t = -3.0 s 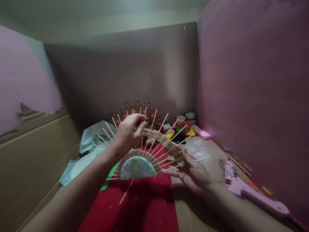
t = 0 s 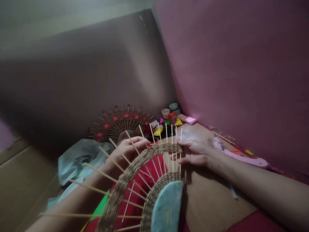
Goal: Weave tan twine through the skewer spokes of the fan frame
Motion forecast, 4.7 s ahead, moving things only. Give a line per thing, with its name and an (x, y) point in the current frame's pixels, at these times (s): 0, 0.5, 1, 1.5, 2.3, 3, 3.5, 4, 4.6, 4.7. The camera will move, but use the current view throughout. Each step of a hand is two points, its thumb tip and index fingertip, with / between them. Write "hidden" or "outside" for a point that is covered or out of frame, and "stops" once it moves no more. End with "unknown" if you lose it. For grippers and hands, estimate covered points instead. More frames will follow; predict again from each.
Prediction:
woven skewer fan frame: (146, 180) (151, 183) (154, 190) (157, 191) (160, 192) (160, 196) stops
tan twine strand: (154, 143) (157, 146) (161, 146) (158, 148) (150, 143) (144, 161) (141, 152) (139, 153) (144, 166) (144, 166)
left hand: (148, 142)/(148, 144) (153, 145)/(152, 147) (158, 147)/(156, 150) (155, 149)/(157, 146) (137, 133)/(137, 135) (126, 173)/(127, 177) (124, 148)/(125, 154) (122, 151)/(121, 158) (135, 199)/(139, 203) (138, 200)/(143, 204)
right hand: (176, 143)/(171, 145) (178, 146)/(175, 145) (172, 143)/(165, 144) (161, 151)/(160, 155) (166, 152)/(166, 156) (164, 155)/(167, 159) (164, 155)/(168, 160) (164, 155)/(169, 160) (166, 154)/(169, 159) (168, 154)/(169, 158)

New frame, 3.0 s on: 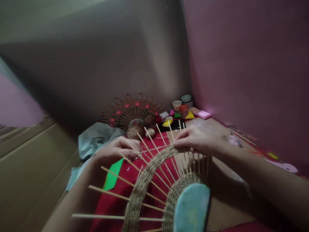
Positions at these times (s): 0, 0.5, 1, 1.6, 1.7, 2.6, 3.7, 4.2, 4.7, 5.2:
woven skewer fan frame: (168, 182) (170, 183) (169, 184) (170, 183) (169, 183) (171, 190) (176, 193) (178, 184) (167, 180) (167, 172)
tan twine strand: (154, 149) (151, 140) (149, 140) (154, 153) (153, 153) (145, 162) (141, 158) (149, 174) (135, 165) (141, 150)
white tissue: (131, 152) (131, 152) (131, 152) (131, 152) (131, 152) (131, 152) (131, 152) (131, 152) (131, 152) (119, 150)
left hand: (137, 156)/(138, 160) (136, 133)/(137, 139) (134, 136)/(132, 142) (144, 181)/(148, 185) (147, 182)/(151, 186) (149, 184)/(155, 189) (123, 155)/(120, 161) (137, 185)/(141, 184) (120, 158)/(124, 154) (114, 153)/(115, 154)
right hand: (174, 145)/(176, 150) (174, 145)/(177, 150) (174, 145)/(178, 151) (176, 145)/(179, 150) (178, 145)/(179, 149) (158, 165)/(147, 161) (159, 168)/(156, 167) (161, 168)/(156, 169) (158, 152)/(158, 153) (159, 151)/(159, 152)

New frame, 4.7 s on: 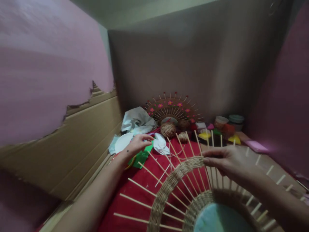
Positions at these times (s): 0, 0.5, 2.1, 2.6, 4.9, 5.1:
woven skewer fan frame: (203, 192) (195, 182) (196, 185) stops
tan twine strand: (173, 159) (171, 151) stops
white tissue: (161, 144) (154, 137) (187, 158) (180, 155) hidden (194, 206)
left hand: (155, 145)/(158, 143) (149, 137)/(149, 138) (174, 151)/(168, 135) (162, 140)/(162, 141) unknown
right hand: (203, 159)/(199, 160) (195, 157)/(193, 159) unknown

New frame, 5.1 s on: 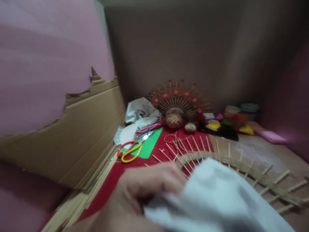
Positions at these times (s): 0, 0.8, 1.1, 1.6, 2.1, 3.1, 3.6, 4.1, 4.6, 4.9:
woven skewer fan frame: (212, 168) (212, 168) (212, 168) (212, 168) (212, 168) (212, 168) (212, 168) (212, 168) (208, 177) (209, 178)
white tissue: (217, 200) (207, 187) (209, 203) (209, 184) (152, 109) (162, 112) stops
left hand: outside/(179, 219) (183, 158)/(183, 141) (213, 215)/(225, 184) (217, 210)/(226, 184) (148, 111)/(150, 106) (177, 141)/(179, 143) (171, 152)/(173, 152) (178, 153)/(174, 145) (178, 151)/(174, 144) (172, 143)/(170, 137)

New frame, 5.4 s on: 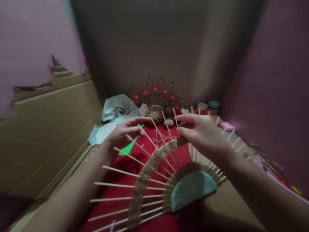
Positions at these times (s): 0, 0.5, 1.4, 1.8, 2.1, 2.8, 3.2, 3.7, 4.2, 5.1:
woven skewer fan frame: (180, 164) (185, 168) (189, 174) (195, 177) (198, 179) (195, 176) (192, 161) (188, 162) (177, 168) (171, 170)
tan twine strand: (160, 140) (166, 151) (171, 152) (164, 149) (158, 138) (157, 146) (159, 146) (158, 143) (159, 148) (144, 145)
left hand: (142, 128)/(148, 119) (168, 151)/(175, 146) (170, 161)/(179, 153) (158, 150)/(158, 151) (147, 124)/(147, 124) (146, 141)/(144, 142) (146, 151)/(148, 153) (146, 153)/(152, 150) (144, 155)/(154, 156) (117, 141)/(115, 145)
right hand: (179, 127)/(171, 121) (189, 135)/(180, 124) (193, 151)/(181, 137) (184, 155)/(175, 141) (181, 153)/(171, 143) (183, 150)/(173, 143) (188, 139)/(180, 135) (184, 141)/(177, 132) (181, 161)/(167, 147) (170, 153)/(163, 152)

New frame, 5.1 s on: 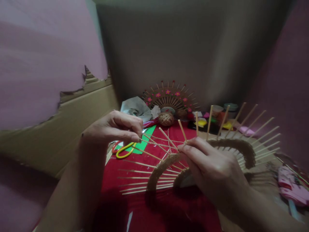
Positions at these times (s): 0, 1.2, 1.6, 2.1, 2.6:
woven skewer fan frame: (192, 166) (179, 170) (178, 176) (186, 167) (190, 161)
tan twine strand: (158, 144) (156, 159) (153, 162) (155, 158) (152, 152)
left hand: (139, 139)/(137, 142) (151, 176)/(153, 178) (141, 185)/(146, 184) (146, 166)/(149, 169) (137, 158)/(133, 162)
right hand: (187, 153)/(179, 152) (176, 171)/(163, 158) (170, 173)/(169, 180) (170, 156)/(171, 161) (170, 151)/(172, 149)

